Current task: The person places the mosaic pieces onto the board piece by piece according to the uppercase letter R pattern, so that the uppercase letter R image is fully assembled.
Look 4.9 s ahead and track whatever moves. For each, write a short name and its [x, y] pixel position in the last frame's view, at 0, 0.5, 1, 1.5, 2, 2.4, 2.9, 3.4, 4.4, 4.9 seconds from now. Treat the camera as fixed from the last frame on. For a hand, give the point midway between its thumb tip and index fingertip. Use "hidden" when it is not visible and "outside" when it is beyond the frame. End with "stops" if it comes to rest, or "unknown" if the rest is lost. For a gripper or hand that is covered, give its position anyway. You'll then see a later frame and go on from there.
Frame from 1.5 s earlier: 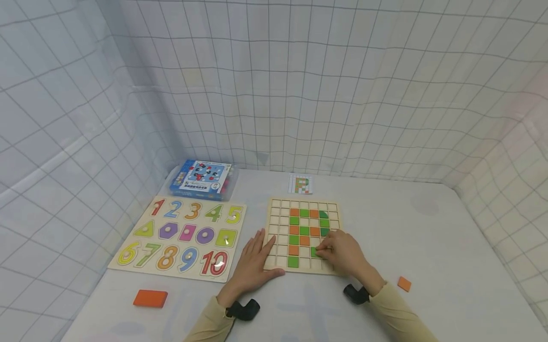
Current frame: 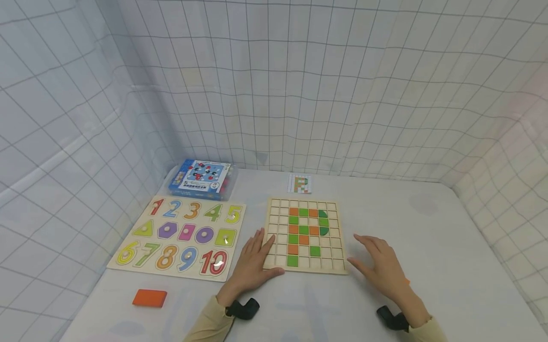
orange square mosaic tile: [403, 282] [403, 282] [403, 282] [403, 282] [403, 282] [403, 282] [403, 282] [403, 281] [334, 258] [328, 262]
right hand: [343, 248] [372, 255] [383, 262] [386, 269] [386, 277] [385, 279] [390, 281] [389, 281] [322, 261] [316, 263]

